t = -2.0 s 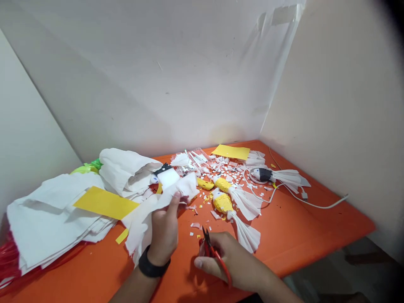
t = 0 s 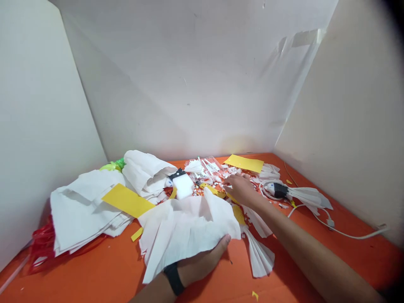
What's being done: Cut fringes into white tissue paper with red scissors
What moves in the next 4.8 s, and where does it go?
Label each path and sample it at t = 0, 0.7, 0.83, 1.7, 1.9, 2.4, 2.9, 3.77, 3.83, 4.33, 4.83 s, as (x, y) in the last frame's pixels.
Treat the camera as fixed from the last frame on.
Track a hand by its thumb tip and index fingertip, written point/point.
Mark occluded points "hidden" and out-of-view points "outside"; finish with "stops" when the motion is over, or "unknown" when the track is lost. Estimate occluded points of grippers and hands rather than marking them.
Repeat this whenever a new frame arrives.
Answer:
red-handled scissors: (249, 181) (247, 184) hidden hidden hidden (244, 172) (226, 250) (220, 241) stops
white tissue paper sheet: (186, 227) (186, 229) (186, 229) (187, 224) (183, 221) (175, 219) (177, 221) stops
yellow utility knife: (211, 190) (210, 180) (217, 172) (256, 176) (261, 181) stops
left hand: (230, 237)/(225, 235) (229, 244)/(228, 245) (229, 249)/(227, 252) (229, 238)/(224, 256) (222, 224)/(218, 246) (212, 215)/(216, 233) (215, 214)/(216, 234) (215, 219)/(212, 238) (215, 219)/(212, 239) (211, 216)/(213, 243) unknown
right hand: (226, 185)/(226, 185) (217, 183)/(217, 180) (222, 179)/(224, 173) (252, 177)/(253, 173) (248, 187)/(250, 186) (242, 170)/(243, 173) (216, 256)/(220, 272) (208, 235)/(217, 260) (208, 235)/(216, 261) (209, 247)/(210, 262) (212, 237)/(216, 265)

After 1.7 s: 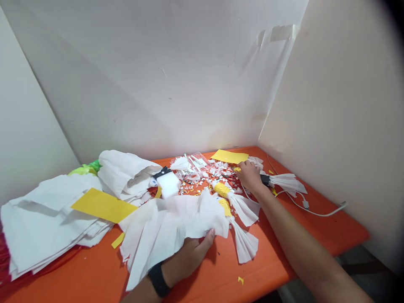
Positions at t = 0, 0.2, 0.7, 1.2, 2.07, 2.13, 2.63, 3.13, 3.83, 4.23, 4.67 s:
red-handled scissors: hidden hidden (230, 166) (212, 244) (206, 237) (206, 237) (205, 238) (206, 238) stops
white tissue paper sheet: (172, 224) (167, 221) (159, 221) (161, 222) (160, 224) stops
left hand: (215, 233)/(211, 250) (208, 219)/(205, 242) (198, 212)/(203, 229) (200, 210)/(202, 230) (200, 216)/(198, 235) (200, 215)/(198, 235) (196, 214)/(199, 239) unknown
right hand: (238, 172)/(239, 168) (234, 181)/(236, 180) (228, 165)/(229, 168) (200, 252)/(206, 267) (194, 232)/(204, 256) (193, 233)/(203, 256) (193, 245)/(195, 259) (196, 234)/(202, 261) (198, 238)/(201, 265) (197, 244)/(200, 263) (198, 240)/(201, 259)

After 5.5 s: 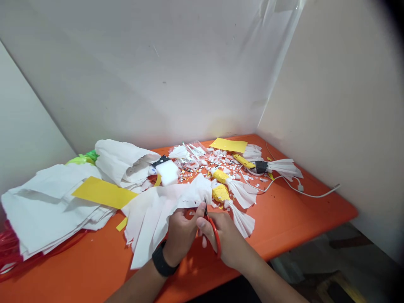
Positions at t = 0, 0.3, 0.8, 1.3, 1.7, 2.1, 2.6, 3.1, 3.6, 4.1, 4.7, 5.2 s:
red-handled scissors: (210, 222) (210, 222) (210, 223) (211, 222) (210, 222) (211, 222) (211, 222) (211, 223) (211, 224) (212, 224) (212, 225) (216, 234)
white tissue paper sheet: (161, 210) (161, 210) (161, 210) (161, 210) (161, 210) (161, 210) (161, 210) (161, 210) (161, 210) (161, 210) (161, 210) (155, 202)
right hand: (197, 221)/(201, 239) (198, 221)/(201, 238) (196, 220)/(205, 240) (199, 222)/(204, 244) (198, 226)/(202, 243) (200, 222)/(204, 243) (199, 220)/(205, 243) (200, 223)/(205, 246) (199, 225)/(204, 246) (203, 224)/(206, 248) (205, 227)/(206, 250) (220, 247)/(219, 232)

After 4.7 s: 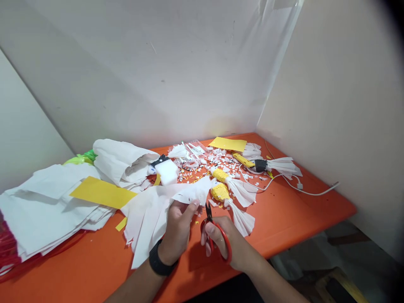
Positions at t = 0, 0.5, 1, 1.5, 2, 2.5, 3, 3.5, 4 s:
red-handled scissors: (211, 224) (215, 232) (233, 158) (226, 161) stops
white tissue paper sheet: (160, 210) (154, 202) (152, 208) (171, 215) (177, 213) (168, 224) (166, 221) stops
yellow utility knife: (242, 159) (242, 159) (242, 159) (242, 159) (242, 159) (243, 157) (245, 138) (233, 196) (231, 221)
left hand: (199, 199)/(198, 201) (180, 196)/(175, 202) (190, 194)/(193, 196) (225, 230)/(221, 263) (200, 213)/(203, 204) (181, 229)/(184, 202) (208, 229)/(212, 203) (209, 219)/(209, 202) (219, 230)/(221, 206)
right hand: (205, 226)/(205, 249) (220, 246)/(219, 231) (232, 162)/(234, 159) (232, 165)/(232, 162) (244, 147)/(243, 150) (238, 160)/(242, 158) (246, 149)/(248, 145) (243, 207)/(237, 193) (244, 233)/(227, 217)

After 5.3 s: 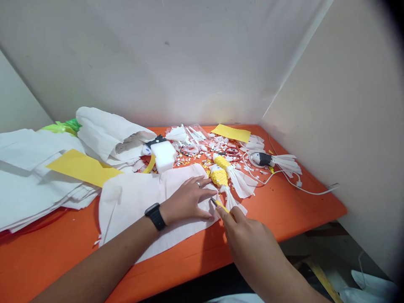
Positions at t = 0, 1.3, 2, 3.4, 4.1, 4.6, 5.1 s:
white tissue paper sheet: (157, 206) (157, 206) (157, 206) (157, 206) (157, 212) (155, 216) (155, 216)
yellow utility knife: (223, 209) (227, 222) (244, 236) (233, 140) (232, 159) (212, 172) (228, 166)
left hand: (211, 221)/(219, 194) (214, 223)/(218, 202) (214, 224)/(218, 202) (210, 199)/(213, 187) (198, 208)/(196, 174) (190, 216)/(193, 177) (189, 216)/(192, 178)
right hand: (238, 230)/(219, 208) (248, 254)/(222, 220) (260, 255)/(242, 229) (233, 148)/(229, 136) (228, 163)/(225, 156) (213, 176)/(210, 171) (228, 170)/(225, 166)

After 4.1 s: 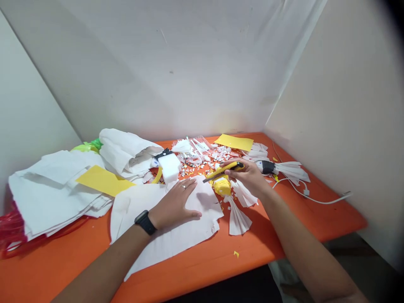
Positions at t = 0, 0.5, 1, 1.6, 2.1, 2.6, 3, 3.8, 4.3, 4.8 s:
white tissue paper sheet: (163, 221) (160, 224) (160, 224) (160, 224) (160, 224) (160, 224) (153, 220) (144, 213) stops
yellow utility knife: (224, 170) (209, 182) (224, 177) (214, 176) (220, 177) (225, 170) (239, 151) (245, 157) hidden hidden
left hand: (201, 217)/(199, 184) (193, 225)/(196, 187) (192, 225)/(195, 188) (193, 223)/(193, 185) (192, 223)/(191, 185) (192, 223)/(192, 187) (176, 208)/(178, 184) (206, 234)/(212, 215) (204, 220)/(205, 225) (206, 221)/(204, 223)
right hand: (225, 172)/(223, 166) (212, 185)/(210, 181) (226, 179)/(224, 176) (219, 178)/(215, 174) (225, 178)/(221, 175) (231, 171)/(228, 168) (243, 155)/(247, 153) (249, 163)/(244, 163) (233, 164)/(230, 163) (233, 160)/(232, 156)

